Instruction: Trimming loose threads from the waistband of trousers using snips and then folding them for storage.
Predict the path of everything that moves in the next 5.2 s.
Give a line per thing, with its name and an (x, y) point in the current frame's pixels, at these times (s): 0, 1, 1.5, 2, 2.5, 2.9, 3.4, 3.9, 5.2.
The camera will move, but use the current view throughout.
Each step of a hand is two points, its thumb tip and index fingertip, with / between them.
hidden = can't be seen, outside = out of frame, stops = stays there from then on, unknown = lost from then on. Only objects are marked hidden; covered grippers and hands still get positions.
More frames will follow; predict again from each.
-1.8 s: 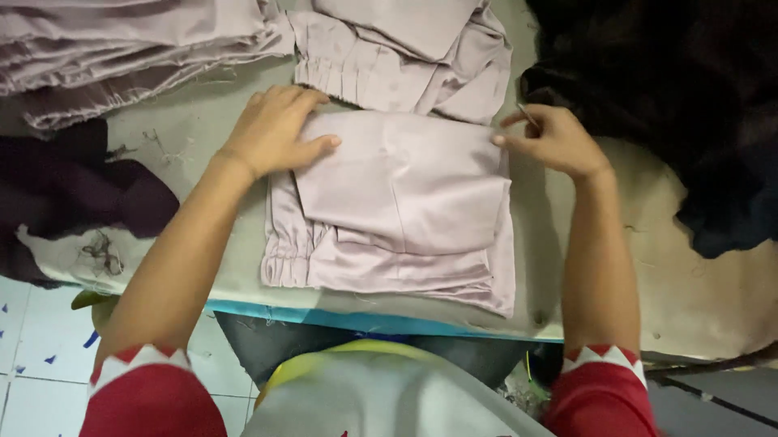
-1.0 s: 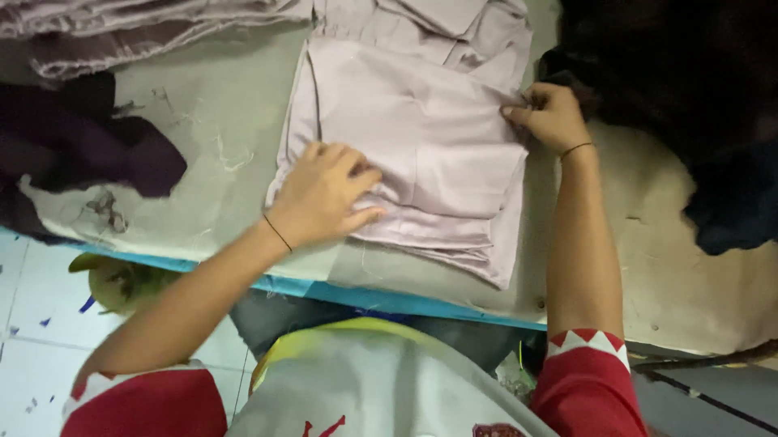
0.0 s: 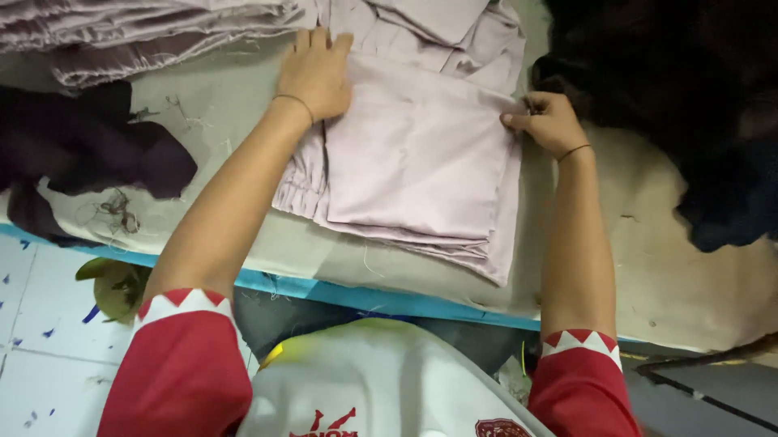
pale pink satin trousers: (407, 158) (432, 175) (276, 45) outside stops
pale pink satin trousers: (432, 34) (432, 34) (432, 34) (432, 34) (432, 34) (421, 17) (418, 37) (432, 11) (424, 117)
small metal thread snips: (531, 109) (552, 189) (454, 44) outside (567, 99) hidden hidden hidden hidden
dark purple fabric scrap: (85, 146) (85, 146) (85, 146) (85, 146) (85, 146) (19, 144) (82, 153) stops
left hand: (344, 82)/(345, 38) (342, 168)/(326, 118) unknown
right hand: (506, 120)/(534, 122) (490, 186)/(508, 163) unknown

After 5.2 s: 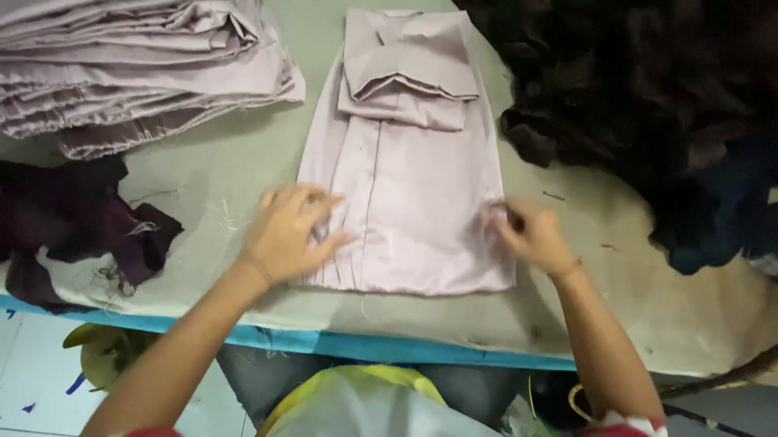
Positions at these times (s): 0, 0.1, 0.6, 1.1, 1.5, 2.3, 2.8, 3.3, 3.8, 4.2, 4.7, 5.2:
pale pink satin trousers: (407, 164) (404, 161) (401, 166) (400, 160) (401, 180) (399, 174) (400, 159) (406, 177) (401, 178) (398, 160) (400, 158) (399, 172)
small metal thread snips: hidden hidden (505, 59) (468, 266) (486, 256) (484, 224) (459, 122) (464, 36) (473, 166) (459, 191) (480, 229) (441, 225)
left hand: (348, 231)/(343, 196) (360, 166)/(352, 128) (356, 29)/(359, 23) (330, 243)/(336, 239) (329, 243)/(333, 238) (344, 208)/(345, 213) (374, 133)/(364, 97) (357, 31)/(350, 5) (335, 113)/(333, 100) (337, 209)/(340, 176) (330, 226)/(330, 222) (385, 258)/(381, 237)
right hand: (492, 219)/(493, 204) (487, 166)/(490, 144) (504, 65)/(501, 49) (479, 264)/(464, 249) (469, 253)/(468, 249) (464, 221)/(477, 240) (438, 148)/(457, 109) (448, 51)/(456, 46) (467, 175)/(464, 155) (450, 208)/(451, 169) (461, 236)/(460, 230) (426, 233)/(426, 199)

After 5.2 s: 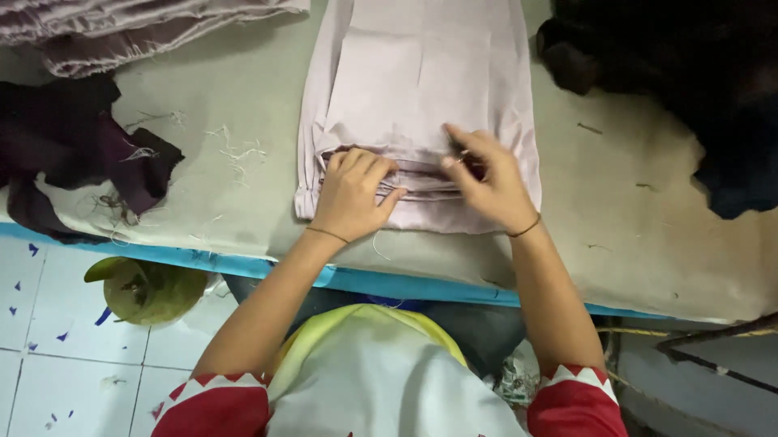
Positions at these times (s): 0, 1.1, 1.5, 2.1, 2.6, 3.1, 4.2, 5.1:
pale pink satin trousers: (417, 103) (419, 130) (419, 128) (421, 126) (417, 117) (420, 118) (415, 122) (419, 115)
small metal thread snips: (464, 155) (412, 188) (421, 182) (421, 189) (443, 110) (424, 147) (444, 129) (425, 149)
left hand: (401, 193)/(396, 170) (390, 180)/(390, 183) (384, 183)/(385, 189) (387, 170)/(390, 172) (390, 97)/(392, 101) (400, 102)/(399, 107) (124, 165)/(140, 192) (382, 141)/(386, 134)
right hand: (447, 164)/(449, 125) (416, 199)/(414, 182) (426, 195)/(424, 172) (422, 205)/(421, 174) (432, 119)/(437, 87) (414, 153)/(416, 139) (435, 136)/(436, 125) (420, 153)/(420, 138)

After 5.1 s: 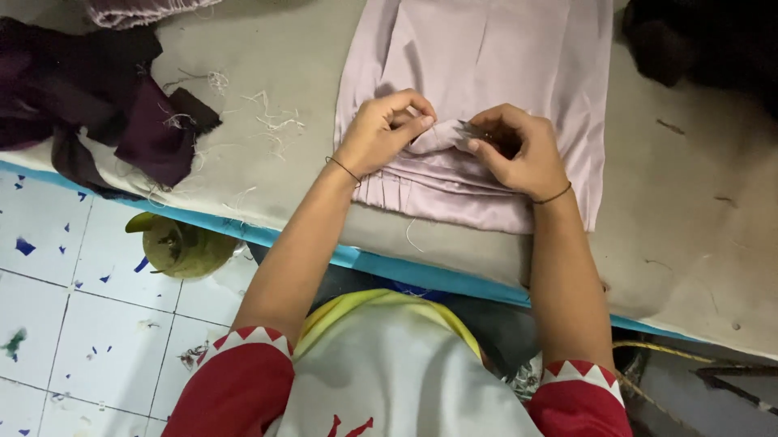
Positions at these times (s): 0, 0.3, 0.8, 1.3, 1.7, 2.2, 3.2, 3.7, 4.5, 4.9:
pale pink satin trousers: (474, 97) (474, 97) (478, 85) (475, 84) (480, 85) (484, 98) (480, 69) (475, 80) (474, 86) (476, 77)
small metal thread snips: (477, 136) (472, 142) (468, 143) (534, 124) (524, 142) (524, 200) (461, 127) (492, 117) (454, 157) (446, 150)
left hand: (429, 123)/(434, 115) (438, 118)/(443, 116) (441, 119)/(447, 117) (238, 120)/(255, 138) (388, 148)/(415, 120) (358, 186)/(360, 182) (410, 117)/(419, 94) (421, 127)/(437, 120) (426, 129)/(430, 128) (426, 129)/(430, 129)
right hand: (469, 140)/(472, 123) (461, 147)/(465, 128) (456, 150)/(455, 133) (506, 129)/(511, 99) (503, 153)/(503, 140) (518, 213)/(512, 185) (433, 136)/(437, 119) (454, 128)/(460, 120) (436, 165)/(435, 153) (440, 161)/(442, 157)

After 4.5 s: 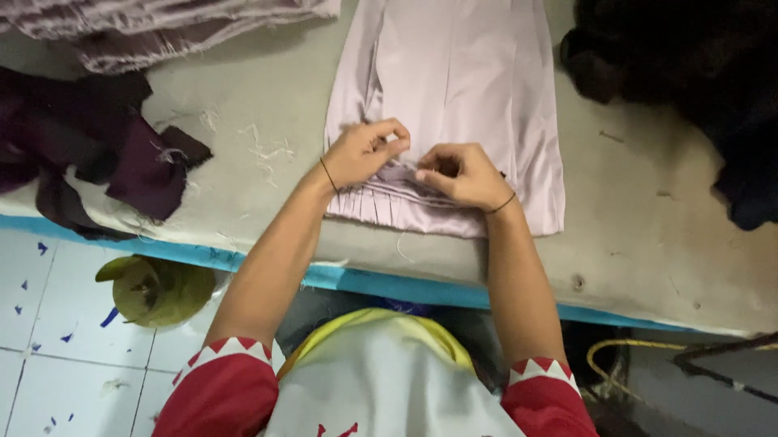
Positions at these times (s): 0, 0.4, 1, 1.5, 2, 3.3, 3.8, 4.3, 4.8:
small metal thread snips: (435, 169) (427, 164) (417, 167) (576, 151) (448, 152) (557, 222) (582, 145) (558, 168) (531, 139)
left hand: (409, 145)/(412, 145) (409, 145)/(412, 146) (409, 142)/(413, 143) (206, 156)/(211, 191) (368, 160)/(374, 138) (364, 228)/(371, 179) (363, 115)/(363, 98) (456, 184)/(453, 181) (497, 176)/(493, 166)
right hand: (420, 178)/(418, 167) (423, 174)/(424, 171) (419, 175)/(418, 173) (549, 150)/(542, 150) (436, 162)/(431, 151) (536, 235)/(538, 194) (565, 152)/(570, 152) (534, 160)/(545, 133) (521, 146)/(532, 126)

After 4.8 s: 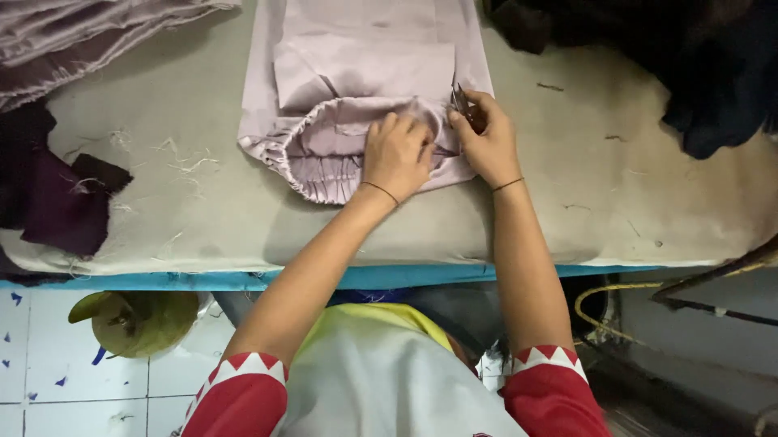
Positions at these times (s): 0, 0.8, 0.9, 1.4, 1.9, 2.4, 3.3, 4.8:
pale pink satin trousers: (365, 91) (372, 98) (370, 96) (363, 94) (367, 108) (367, 108) (366, 116) (364, 100)
small metal thread snips: (464, 106) (456, 149) (448, 147) (442, 138) (497, 121) (530, 184) (459, 183) (425, 122)
left hand: (433, 150)/(427, 141) (414, 134)/(411, 133) (413, 134)/(409, 134) (412, 146)/(409, 151) (318, 289)/(275, 313) (389, 237)/(386, 233) (314, 203)/(310, 196) (254, 148)/(241, 138)
right hand: (455, 114)/(463, 92) (457, 166)/(454, 142) (454, 162)/(448, 137) (453, 153)/(442, 130) (485, 128)/(496, 106) (498, 183)/(498, 173) (448, 195)/(437, 149) (410, 115)/(402, 93)

